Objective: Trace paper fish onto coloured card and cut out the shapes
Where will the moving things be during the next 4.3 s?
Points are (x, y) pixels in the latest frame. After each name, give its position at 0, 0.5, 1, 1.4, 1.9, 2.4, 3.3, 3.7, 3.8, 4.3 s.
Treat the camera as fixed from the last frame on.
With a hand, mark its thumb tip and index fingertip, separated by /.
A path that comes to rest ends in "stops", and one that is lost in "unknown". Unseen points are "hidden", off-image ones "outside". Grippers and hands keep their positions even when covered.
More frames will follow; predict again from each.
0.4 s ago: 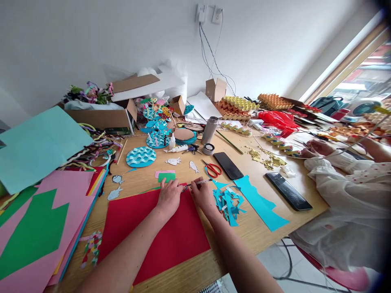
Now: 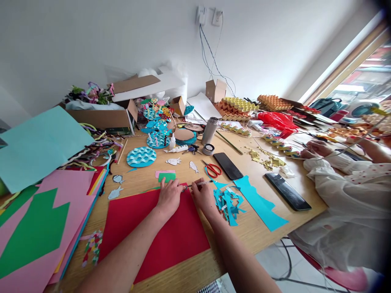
slim pen with black tip: (200, 183) (201, 186) (200, 188) (199, 188) (199, 187) (198, 188) (203, 189) (199, 189) (197, 190) (194, 191)
right hand: (193, 183)/(194, 187) (194, 185)/(194, 190) (193, 186)/(193, 190) (192, 186)/(192, 190) (191, 186)/(191, 191) (190, 186)/(190, 191) (197, 186)/(197, 190) (189, 188)/(190, 193) (187, 189)/(188, 193) (184, 191)/(183, 193)

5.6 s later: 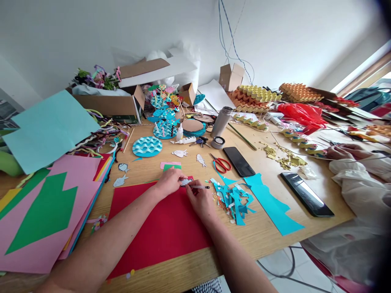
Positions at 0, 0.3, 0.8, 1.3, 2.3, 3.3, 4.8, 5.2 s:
slim pen with black tip: (197, 186) (196, 187) (198, 187) (200, 184) (202, 184) (204, 182) stops
left hand: (182, 181)/(188, 180) (182, 181)/(188, 180) (182, 182)/(188, 182) (181, 183)/(188, 181) (182, 182)/(187, 188) stops
right hand: (187, 185)/(186, 187) (187, 186)/(186, 188) (188, 186)/(187, 188) (190, 184)/(189, 187) (193, 183)/(193, 187) (194, 182)/(194, 186) (198, 181)/(198, 185) (199, 180)/(198, 185)

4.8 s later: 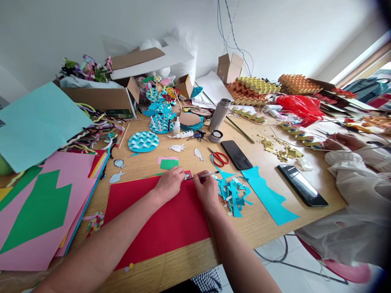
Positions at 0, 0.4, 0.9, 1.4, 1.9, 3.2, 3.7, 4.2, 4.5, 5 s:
slim pen with black tip: (203, 176) (204, 175) (204, 175) (204, 174) (204, 175) (198, 181) (196, 181) (197, 179) (190, 162) (190, 164)
left hand: (183, 177)/(184, 182) (182, 178)/(184, 182) (184, 180)/(183, 183) (184, 180)/(183, 183) (183, 180)/(182, 183) (182, 181)/(185, 183) (185, 190)/(186, 179) stops
right hand: (195, 175)/(195, 180) (196, 174)/(196, 179) (196, 174)/(196, 179) (197, 174)/(196, 179) (196, 173)/(196, 179) (195, 174)/(190, 172) (193, 176)/(189, 177) (191, 173)/(188, 170) (180, 160)/(179, 168) (180, 162)/(181, 171)

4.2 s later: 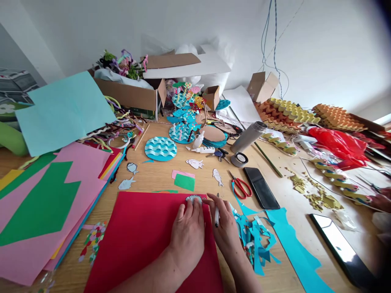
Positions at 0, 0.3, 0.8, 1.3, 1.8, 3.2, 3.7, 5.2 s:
slim pen with black tip: (217, 212) (214, 190) (211, 190) (208, 192) (209, 189) (202, 184) (201, 185) (199, 187)
right hand: (212, 203)/(206, 196) (204, 186)/(198, 192) (199, 184)/(198, 195) (199, 187)/(196, 199) (197, 185)/(197, 193) (192, 182)/(194, 193) (191, 184)/(193, 195) (189, 188)/(192, 197)

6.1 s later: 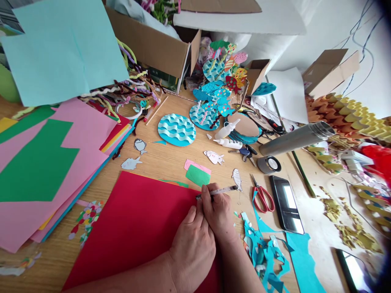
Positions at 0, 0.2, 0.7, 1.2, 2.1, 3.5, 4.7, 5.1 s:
slim pen with black tip: (218, 191) (218, 191) (218, 191) (218, 191) (217, 192) (244, 250) (218, 234) (218, 235)
left hand: (210, 231)/(212, 213) (210, 232)/(211, 213) (210, 231)/(211, 214) (211, 233)/(211, 214) (211, 232)/(212, 212) (239, 197)/(207, 213) (244, 199)/(204, 212) (244, 201)/(204, 211)
right hand: (204, 188)/(204, 199) (204, 188)/(205, 200) (204, 187)/(205, 200) (203, 188)/(204, 200) (202, 189)/(203, 199) (240, 245)/(232, 236) (208, 227)/(204, 218) (209, 228)/(205, 221)

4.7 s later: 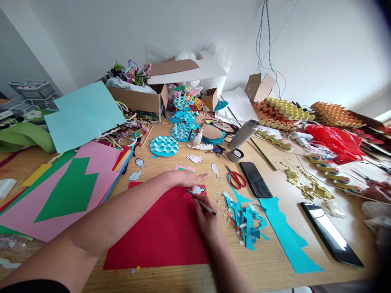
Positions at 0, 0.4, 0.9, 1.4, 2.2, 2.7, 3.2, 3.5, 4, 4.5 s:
slim pen with black tip: (203, 203) (204, 205) (207, 206) (209, 205) (221, 208) (220, 206) (209, 183) (206, 186) (204, 183) (201, 183)
left hand: (211, 174)/(193, 194) (211, 176)/(192, 194) (211, 177)/(192, 194) (209, 177)/(193, 193) (206, 182)/(196, 194) (188, 192)/(188, 197) (182, 215)/(187, 213) (180, 209)/(183, 206) stops
right hand: (196, 201)/(193, 197) (197, 201)/(194, 199) (199, 201)/(197, 201) (202, 201)/(200, 202) (216, 199)/(213, 193) (214, 200)/(211, 193) (202, 188)/(200, 181) (201, 195)/(197, 186) (199, 194)/(195, 185) (200, 193)/(193, 184)

